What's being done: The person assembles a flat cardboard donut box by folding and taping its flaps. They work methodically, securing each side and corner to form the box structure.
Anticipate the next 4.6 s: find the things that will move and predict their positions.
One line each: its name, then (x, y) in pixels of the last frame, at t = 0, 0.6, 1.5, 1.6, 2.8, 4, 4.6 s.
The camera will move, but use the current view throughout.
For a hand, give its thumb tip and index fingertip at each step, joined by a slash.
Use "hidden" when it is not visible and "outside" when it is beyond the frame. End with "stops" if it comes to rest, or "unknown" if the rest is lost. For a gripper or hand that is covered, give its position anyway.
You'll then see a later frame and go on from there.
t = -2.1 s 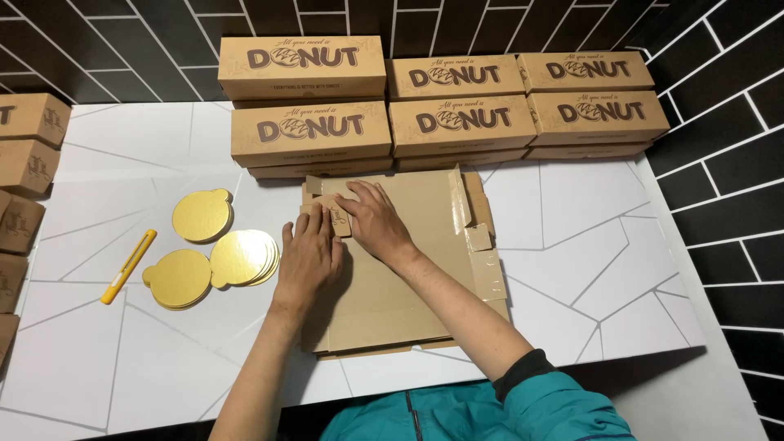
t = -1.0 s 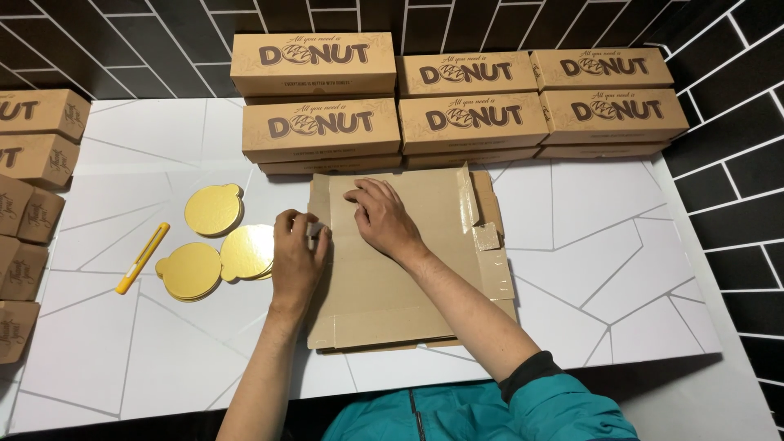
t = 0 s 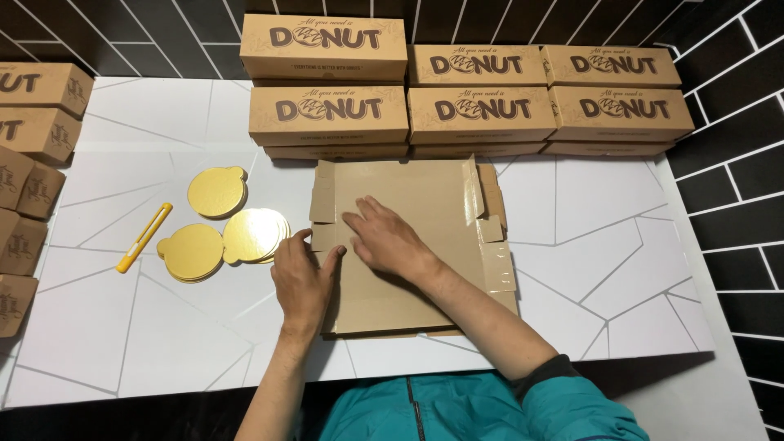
left hand: (340, 248)/(307, 233) (346, 255)/(332, 226) (346, 260)/(343, 230) (346, 263)/(342, 233) (315, 245)/(302, 231) (343, 291)/(337, 266) (364, 301)/(356, 271)
right hand: (352, 238)/(345, 216) (356, 255)/(347, 211) (355, 255)/(343, 229) stops

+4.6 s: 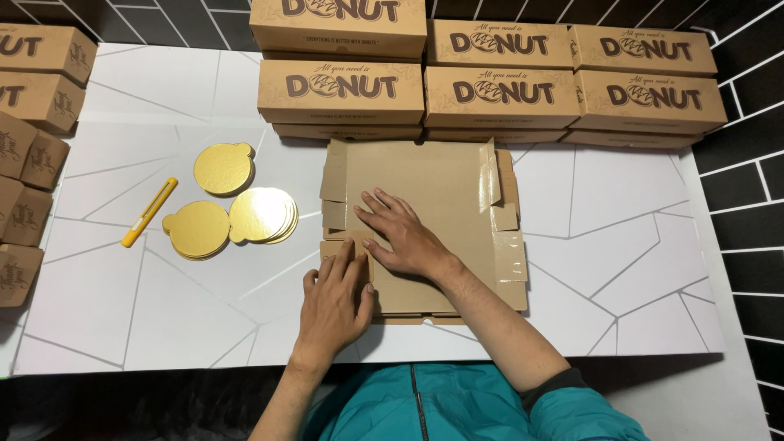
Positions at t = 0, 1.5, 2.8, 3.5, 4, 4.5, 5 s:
left hand: (371, 287)/(364, 256) (356, 279)/(342, 256) (350, 309)/(338, 297) (369, 321)/(358, 299) (374, 323)/(360, 299) (347, 316)/(343, 298) (335, 313)/(318, 286)
right hand: (367, 243)/(353, 212) (377, 236)/(354, 213) (369, 298)/(350, 277) (374, 299)/(352, 279) (372, 298)/(357, 284) (368, 297)/(355, 283) (372, 301)/(356, 288)

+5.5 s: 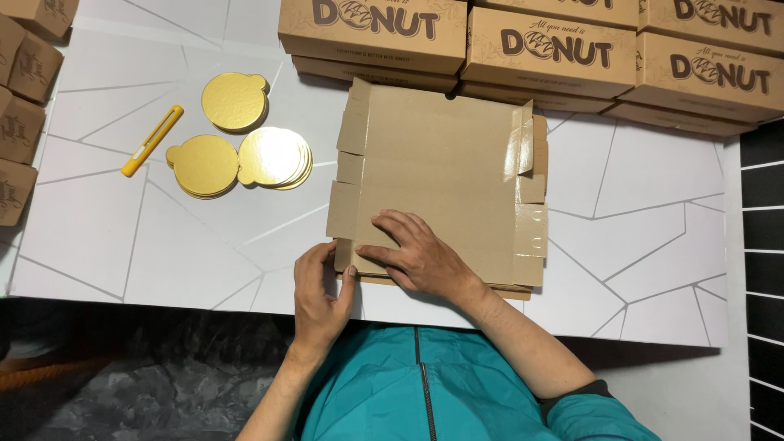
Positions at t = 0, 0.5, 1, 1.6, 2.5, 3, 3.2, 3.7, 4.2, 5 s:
left hand: (351, 268)/(334, 245) (353, 270)/(353, 250) (359, 274)/(359, 251) (381, 281)/(360, 253) (345, 302)/(356, 261) (335, 293)/(345, 270) (344, 288)/(356, 256) (347, 282)/(356, 260) (353, 277)/(351, 278) (374, 273)/(344, 236)
right hand: (383, 267)/(359, 249) (383, 259)/(368, 245) (388, 249)/(372, 234) (383, 259)/(366, 245) (384, 255)/(366, 243) (380, 260)/(371, 247) (381, 260)/(369, 247) (380, 258)/(369, 246) (380, 260)/(367, 246) (378, 260)/(372, 229)

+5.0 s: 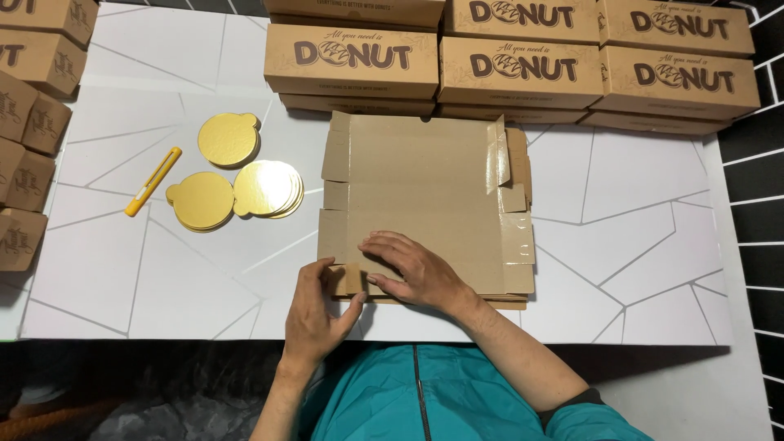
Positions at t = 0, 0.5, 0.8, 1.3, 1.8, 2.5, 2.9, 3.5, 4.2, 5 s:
left hand: (366, 292)/(335, 258) (334, 290)/(332, 257) (394, 229)/(398, 209) (479, 189)/(482, 163) (509, 112)/(489, 127) (504, 153)/(504, 150) (508, 155)/(505, 149) (509, 155)/(510, 152) (511, 148)/(509, 151) (514, 150)/(511, 143)
right hand: (368, 279)/(361, 250) (388, 257)/(376, 242) (491, 179)/(485, 161) (500, 145)/(496, 125) (514, 144)/(510, 139) (519, 145)/(513, 153) (519, 147)/(510, 158) (516, 151)/(510, 156) (513, 146)/(516, 153) (512, 147)/(516, 156)

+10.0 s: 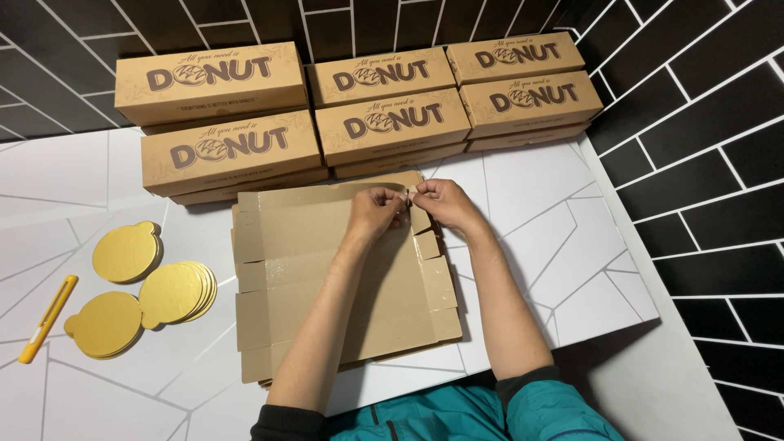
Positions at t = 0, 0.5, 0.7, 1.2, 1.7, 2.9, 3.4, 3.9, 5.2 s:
right hand: (409, 196)/(409, 195) (409, 211)/(411, 203) (406, 204)/(410, 202) (408, 202)/(417, 203) (418, 194)/(416, 193) (410, 197)/(404, 196) (408, 207)/(404, 202) (413, 201)/(410, 195) (417, 201)/(417, 197)

